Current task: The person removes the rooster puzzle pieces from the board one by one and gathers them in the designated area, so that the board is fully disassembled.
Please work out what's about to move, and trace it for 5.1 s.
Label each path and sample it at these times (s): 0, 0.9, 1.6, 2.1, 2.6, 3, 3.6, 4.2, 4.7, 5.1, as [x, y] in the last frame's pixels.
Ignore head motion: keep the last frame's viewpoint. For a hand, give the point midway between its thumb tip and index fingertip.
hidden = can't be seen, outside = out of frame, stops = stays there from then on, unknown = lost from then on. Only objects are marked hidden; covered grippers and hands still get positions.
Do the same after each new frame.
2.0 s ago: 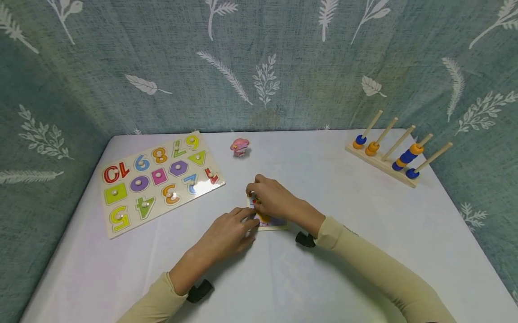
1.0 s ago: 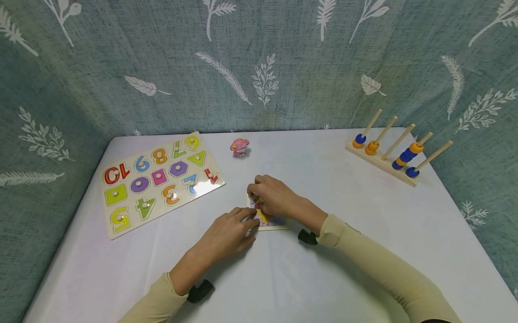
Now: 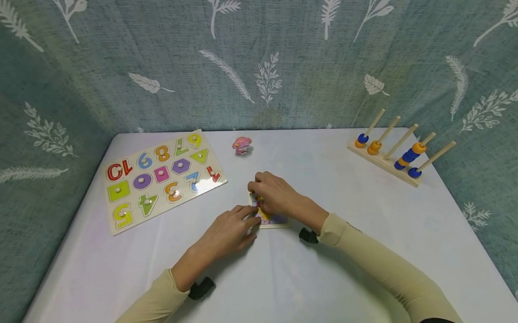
rooster head puzzle piece with red sun: [257, 196] [275, 186] [292, 185] [301, 188] [309, 191] stops
right hand: [250, 197] [266, 187] [284, 186] [293, 189] [299, 192] [300, 194] [297, 191] [288, 186] [275, 186] [264, 189]

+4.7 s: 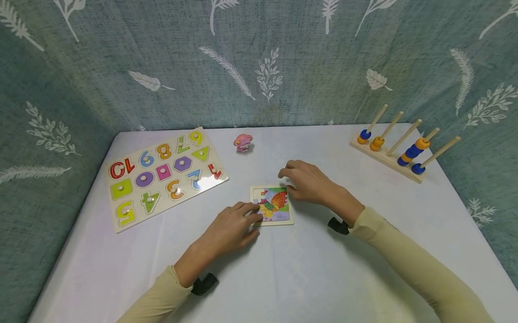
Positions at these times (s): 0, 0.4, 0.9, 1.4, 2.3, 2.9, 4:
right hand: [276, 183] [265, 186] [257, 192] [256, 195] stops

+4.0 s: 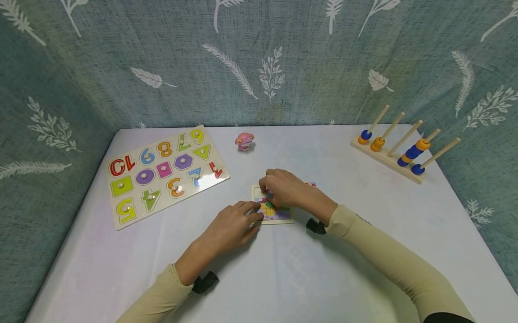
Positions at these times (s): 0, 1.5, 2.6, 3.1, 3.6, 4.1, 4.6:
blue sky puzzle piece: [270, 194] [289, 182] [316, 175] [328, 178] [331, 183] stops
right hand: [261, 196] [279, 185] [303, 178] [316, 180] [319, 186] stops

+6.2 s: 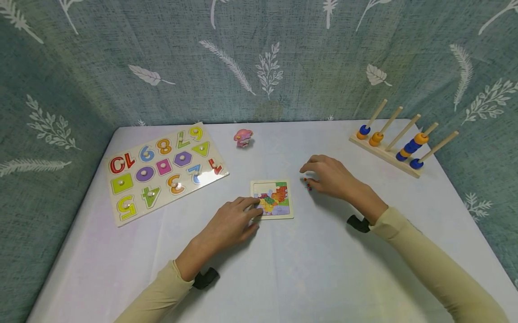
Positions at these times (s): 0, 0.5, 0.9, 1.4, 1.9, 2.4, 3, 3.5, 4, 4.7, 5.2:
right hand: [296, 178] [283, 183] [277, 184] [270, 188] [270, 192] [269, 192] [270, 192] [269, 188] [268, 189] [269, 186] [274, 180]

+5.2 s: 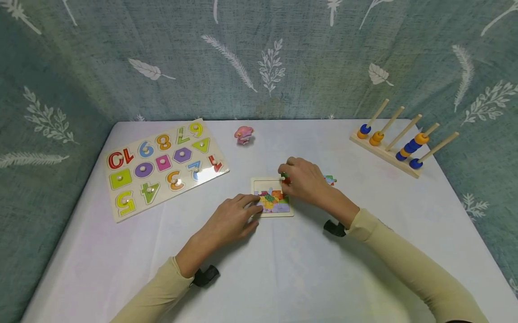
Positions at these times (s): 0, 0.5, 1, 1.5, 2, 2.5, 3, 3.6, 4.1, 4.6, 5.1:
green and red tail puzzle piece: [285, 179] [298, 177] [316, 173] [338, 171] [348, 174] [346, 177] stops
right hand: [275, 178] [286, 176] [303, 174] [325, 173] [336, 175] [334, 179] [333, 181] [332, 176] [301, 171] [283, 173] [268, 179]

